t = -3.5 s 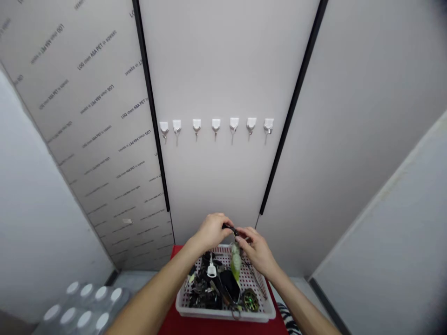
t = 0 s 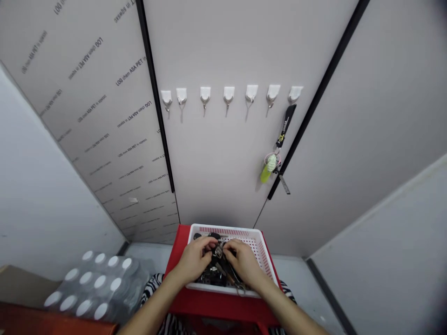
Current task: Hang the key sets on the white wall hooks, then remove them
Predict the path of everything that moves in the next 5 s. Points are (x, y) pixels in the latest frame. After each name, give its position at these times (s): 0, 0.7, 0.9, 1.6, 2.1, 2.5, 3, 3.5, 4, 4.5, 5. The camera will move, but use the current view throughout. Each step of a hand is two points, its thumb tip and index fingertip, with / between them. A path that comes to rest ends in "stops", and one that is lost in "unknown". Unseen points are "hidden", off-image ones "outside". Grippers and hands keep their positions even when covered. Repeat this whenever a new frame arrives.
black key fob with leather strap: (227, 265) (230, 265) (232, 260) (246, 241) (267, 194) (272, 140) (267, 142) (259, 143) stops
left hand: (209, 254)/(220, 245) (210, 254)/(220, 249) (222, 264)/(232, 253) (241, 217)/(241, 215) (264, 189)/(268, 188) (277, 143)/(275, 148) (270, 147)/(268, 149) (226, 219)/(229, 213) (212, 253)/(219, 245) (217, 261)/(220, 245) (221, 257)/(224, 235)
right hand: (224, 251)/(221, 253) (240, 290)/(237, 291) (241, 264)/(241, 274) (246, 238)/(241, 239) (267, 170)/(261, 177) (279, 109)/(274, 120) (271, 115)/(268, 126) (248, 194)/(243, 189) (224, 255)/(215, 244) (233, 235)/(233, 240) (231, 249)/(229, 247)

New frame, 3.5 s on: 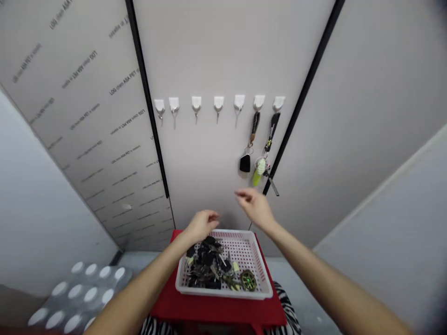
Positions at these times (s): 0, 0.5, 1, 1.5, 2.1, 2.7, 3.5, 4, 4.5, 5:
bunch of slim black-headed keys: hidden hidden (220, 242) (217, 250) (218, 246) (235, 246) (227, 259) (226, 248) (225, 236) (231, 254)
left hand: (219, 222)/(222, 216) (206, 257)/(213, 249) (211, 264)/(214, 248) (214, 261)/(217, 238) (208, 241)/(206, 235) (208, 245)/(211, 241) (205, 240)/(210, 240) (197, 257)/(206, 257) (217, 256)/(224, 249) (201, 255)/(208, 253)
right hand: (239, 197)/(234, 193) (217, 258)/(209, 248) (225, 238)/(226, 243) (224, 252)/(221, 250) (223, 245)/(221, 242) (238, 236)/(237, 237) (222, 263)/(222, 260) (215, 261)/(212, 259) (227, 236)/(227, 239) (235, 260)/(230, 251)

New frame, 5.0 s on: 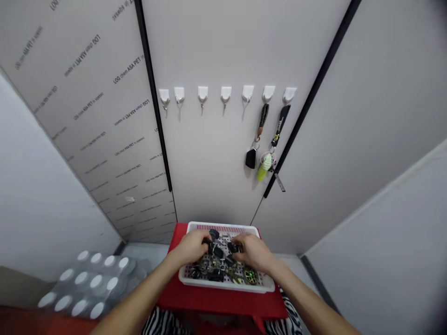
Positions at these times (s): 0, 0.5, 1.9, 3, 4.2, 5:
bunch of slim black-headed keys: (234, 248) (233, 239) (244, 110) (243, 120) stops
black and silver keys on a ring: hidden hidden hidden (219, 262) (207, 239) (227, 145)
left hand: (204, 247)/(211, 246) (213, 240)/(218, 235) (238, 109)/(242, 112) (209, 259)/(216, 259) (207, 229)/(212, 224) (224, 151)/(227, 157)
right hand: (238, 254)/(233, 245) (238, 234)/(239, 237) (254, 92)/(250, 97) (231, 268)/(226, 263) (214, 236)/(206, 228) (229, 128)/(227, 137)

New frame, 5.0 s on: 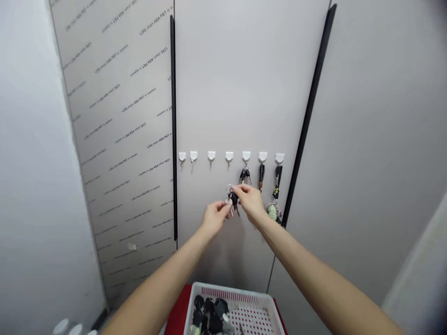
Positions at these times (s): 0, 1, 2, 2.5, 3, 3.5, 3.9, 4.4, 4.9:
black and silver keys on a ring: (233, 199) (228, 178) stops
key bunch with metal clip and brass key: hidden hidden hidden hidden (214, 310) (220, 299) (221, 295) (212, 218) (214, 183)
left hand: (230, 206)/(232, 211) (215, 216)/(217, 220) outside (204, 333)/outside (209, 291)/(209, 293) (214, 279)/(213, 278) (213, 283)/(214, 278) (215, 206)/(218, 209) (213, 169)/(214, 173)
right hand: (233, 187)/(232, 193) (231, 206)/(229, 203) outside (223, 334)/(219, 332) (221, 312)/(216, 321) (220, 319)/(214, 310) (228, 276)/(231, 289) (217, 204)/(215, 203) (212, 167)/(210, 171)

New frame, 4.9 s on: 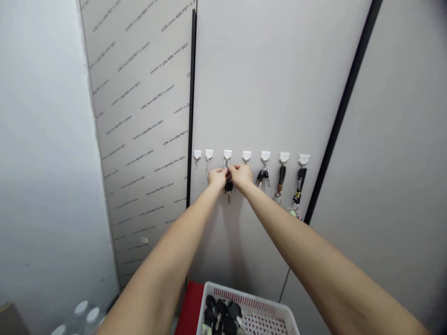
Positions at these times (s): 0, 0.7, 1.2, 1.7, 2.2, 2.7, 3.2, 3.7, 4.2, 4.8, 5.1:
black-headed keys with silver clip: hidden hidden (233, 324) (236, 332) (238, 323) (238, 301) (232, 297) (228, 296) (227, 302) (208, 180) (209, 179)
large bunch of black car keys: (222, 315) (222, 315) hidden hidden hidden (228, 330) (225, 334) (224, 333) outside stops
left hand: (229, 169)/(230, 173) (226, 288)/(230, 285) outside/(231, 322) (226, 328)/(234, 327) (233, 321)/(236, 315) (230, 309)/(229, 287) (234, 308)/(232, 299) (224, 308)/(227, 296) (228, 289)/(232, 292) (206, 168)/(206, 175) (209, 167)/(207, 173)
right hand: (229, 167)/(226, 170) (240, 290)/(236, 290) outside outside (243, 322)/(241, 317) (241, 287)/(241, 287) (244, 300)/(235, 288) (240, 302)/(235, 293) (230, 291)/(226, 285) (205, 162)/(205, 162) (207, 163)/(207, 163)

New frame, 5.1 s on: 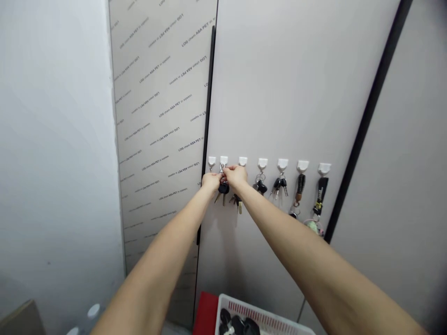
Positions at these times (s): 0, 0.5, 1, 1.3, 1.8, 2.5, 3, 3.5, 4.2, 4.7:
small bunch of black keys: hidden (249, 332) outside outside (250, 324) (230, 272) (207, 190) (208, 172) (209, 181) (209, 181)
left hand: (225, 174)/(223, 181) (227, 224)/(229, 227) (238, 331)/(242, 332) (242, 332)/outside (251, 310)/(253, 314) (235, 281)/(237, 269) (210, 194)/(212, 198) (211, 177)/(211, 180) (228, 276)/(233, 273) unknown
right hand: (223, 170)/(222, 170) (234, 228)/(231, 226) outside/(245, 329) outside (252, 318)/(249, 321) (233, 261)/(231, 266) (211, 185)/(210, 184) (213, 169)/(210, 170) (247, 283)/(243, 292) (273, 331)/(263, 334)

